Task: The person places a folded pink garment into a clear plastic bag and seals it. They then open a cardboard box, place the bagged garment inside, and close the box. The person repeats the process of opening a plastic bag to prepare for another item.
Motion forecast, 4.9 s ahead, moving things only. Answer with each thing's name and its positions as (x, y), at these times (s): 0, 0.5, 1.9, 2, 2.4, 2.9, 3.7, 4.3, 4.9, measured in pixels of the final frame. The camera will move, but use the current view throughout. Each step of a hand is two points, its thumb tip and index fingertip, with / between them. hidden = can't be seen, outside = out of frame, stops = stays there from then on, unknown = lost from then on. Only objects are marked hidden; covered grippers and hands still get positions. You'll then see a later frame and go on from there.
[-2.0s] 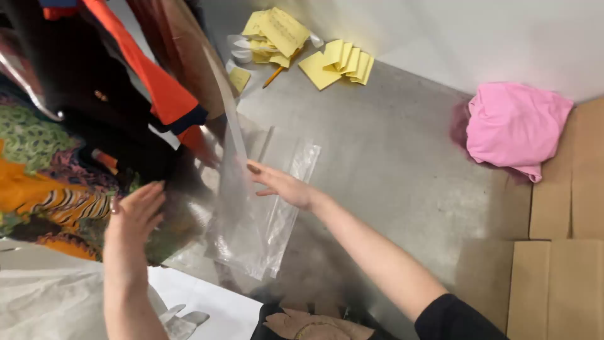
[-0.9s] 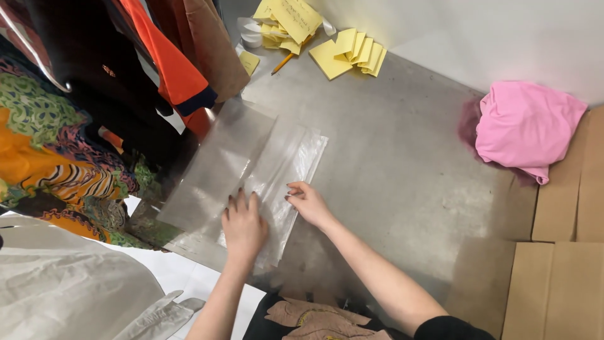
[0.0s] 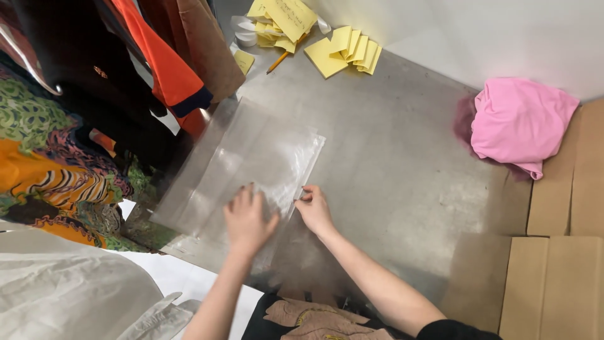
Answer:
clear plastic zip bag: (255, 184) (255, 180) (252, 183) (252, 183) (251, 179) (248, 179) (248, 180) (294, 186) (359, 198)
left hand: (276, 212)/(261, 195) (282, 213)/(274, 195) (263, 204)/(261, 185) (263, 204)/(261, 185) (264, 204)/(263, 187) (264, 203)/(261, 188) (266, 200)/(258, 177) (252, 183)/(243, 165) (253, 186)/(250, 166)
right hand: (296, 201)/(306, 190) (300, 198)/(305, 190) (290, 188)/(297, 180) (290, 189)/(296, 178) (293, 182)/(305, 170) (291, 170)/(298, 167) (299, 183)/(300, 187) (354, 185)/(351, 181) (446, 201)/(451, 205)

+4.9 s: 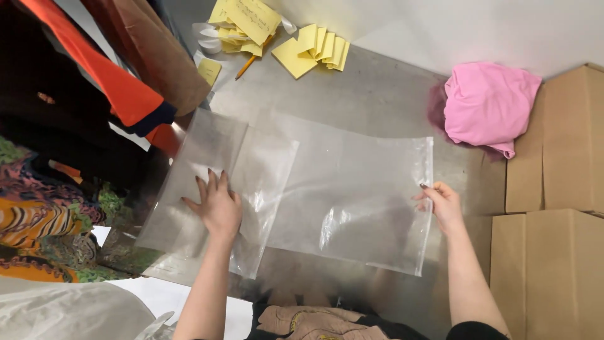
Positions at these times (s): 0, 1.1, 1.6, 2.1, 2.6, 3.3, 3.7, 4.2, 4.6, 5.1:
clear plastic zip bag: (340, 194) (333, 190) (337, 181) (328, 177) (338, 178) (338, 174) (338, 175) (330, 167) stops
left hand: (229, 195)/(224, 175) (266, 182)/(260, 166) (260, 167)/(251, 149) (366, 175)/(363, 168) (429, 131)/(426, 132) (428, 134)/(427, 131) (429, 138)/(426, 135) (409, 106)/(406, 103) (403, 106)/(398, 105) (428, 181)/(406, 178)
right hand: (423, 187)/(428, 191) (414, 199)/(426, 187) (407, 196)/(421, 185) (408, 192)/(411, 185) (412, 186)/(414, 186) (423, 142)/(424, 140) (424, 151)/(424, 150) (415, 228)/(412, 225) (416, 244)/(414, 245) (409, 241)/(410, 242)

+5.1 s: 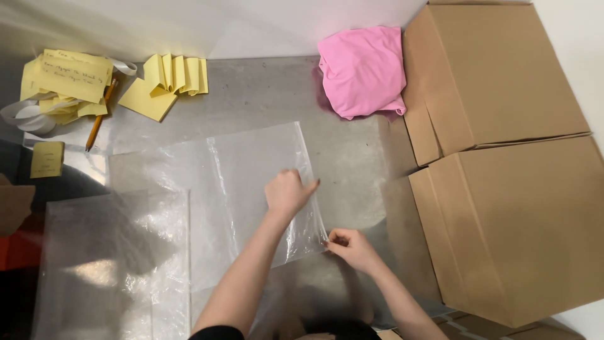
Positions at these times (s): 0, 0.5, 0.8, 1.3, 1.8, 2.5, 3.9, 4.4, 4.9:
clear plastic zip bag: (217, 208) (217, 211) (215, 212) (213, 210) (213, 209) (213, 208) (211, 217) stops
left hand: (318, 183)/(298, 187) (315, 205)/(306, 209) (305, 208)/(303, 212) (305, 209)/(304, 212) (307, 208)/(306, 213) (315, 207)/(308, 214) (315, 263)/(320, 278) stops
right hand: (328, 246)/(329, 247) (325, 253)/(326, 255) (322, 252)/(322, 257) (316, 220)/(312, 214) (313, 219)/(310, 211) (314, 216)/(310, 211) (315, 253)/(324, 273) (316, 254)/(322, 274) (312, 255)/(318, 267)

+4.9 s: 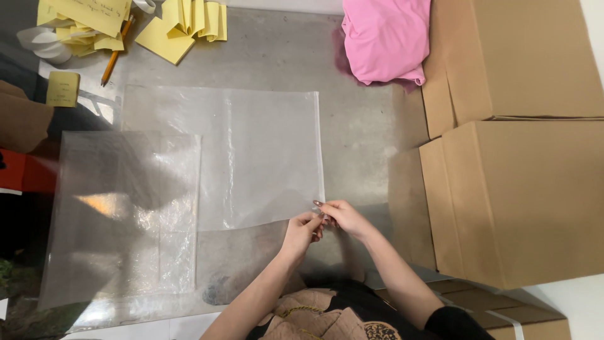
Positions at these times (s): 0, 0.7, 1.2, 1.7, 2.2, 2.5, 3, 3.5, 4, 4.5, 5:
clear plastic zip bag: (223, 158) (214, 158) (215, 155) (221, 155) (222, 157) (221, 156) (222, 157) (222, 156) (220, 158) (227, 157) (229, 135)
left hand: (324, 215)/(326, 224) (309, 216)/(305, 230) (304, 213)/(299, 230) (297, 207)/(284, 236) (316, 174)/(305, 177) (312, 176)/(307, 178) (311, 178)/(308, 178) (309, 179)/(309, 179) (313, 183)/(308, 183) (283, 155)/(284, 166) (276, 139)/(278, 155)
right hand: (319, 207)/(323, 218) (309, 114)/(317, 126) (311, 88)/(320, 106) (320, 155)/(311, 158) (326, 164)/(313, 161) (322, 166)/(311, 162) (320, 177)/(313, 164) (316, 183)/(313, 162) (316, 186)/(314, 167) (329, 177)/(327, 176) (323, 160)/(324, 162)

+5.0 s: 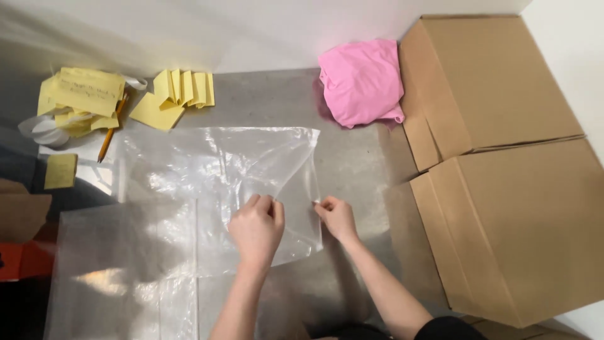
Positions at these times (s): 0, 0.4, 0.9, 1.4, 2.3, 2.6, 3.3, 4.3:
pink garment: (361, 83) (361, 83) (358, 80) (360, 77) (360, 79) (354, 78) (361, 84) (369, 96)
left hand: (267, 203)/(271, 218) (259, 194)/(264, 206) (263, 183)/(265, 197) (266, 181)/(266, 193) (270, 188)/(268, 199) (272, 189)/(271, 200) (275, 189)/(272, 199) (282, 194)/(279, 204)
right hand: (317, 208)/(319, 209) (315, 192)/(317, 194) (363, 87)/(365, 100) (369, 84)/(378, 92) (365, 98)/(373, 113) (345, 76)/(348, 43) (354, 69)/(347, 67) (377, 88)/(380, 90)

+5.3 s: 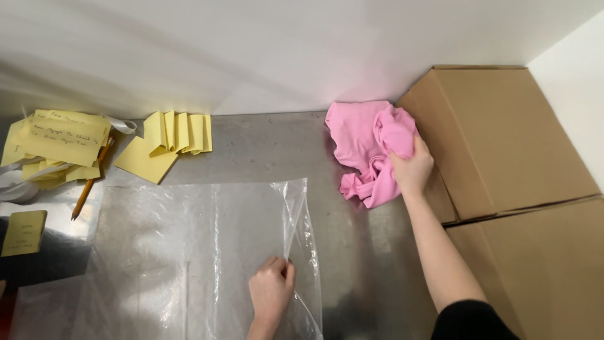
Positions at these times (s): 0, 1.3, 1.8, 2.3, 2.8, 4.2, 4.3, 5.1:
pink garment: (387, 156) (375, 221) (385, 258) (377, 291) (381, 309) (381, 323) (381, 322) (383, 329)
left hand: (287, 264)/(284, 276) (377, 237)/(353, 245) (372, 242)/(358, 245) (356, 270)/(339, 269) (371, 321)/(343, 304) (355, 276)/(345, 270) (352, 275)/(339, 266) (344, 277)/(329, 275)
right hand: (394, 151)/(406, 134) (377, 207)/(393, 179) (392, 243)/(389, 237) (398, 274)/(406, 259) (382, 272)/(372, 256) (393, 321)/(395, 297) (395, 320)/(405, 291) (385, 313)/(382, 288)

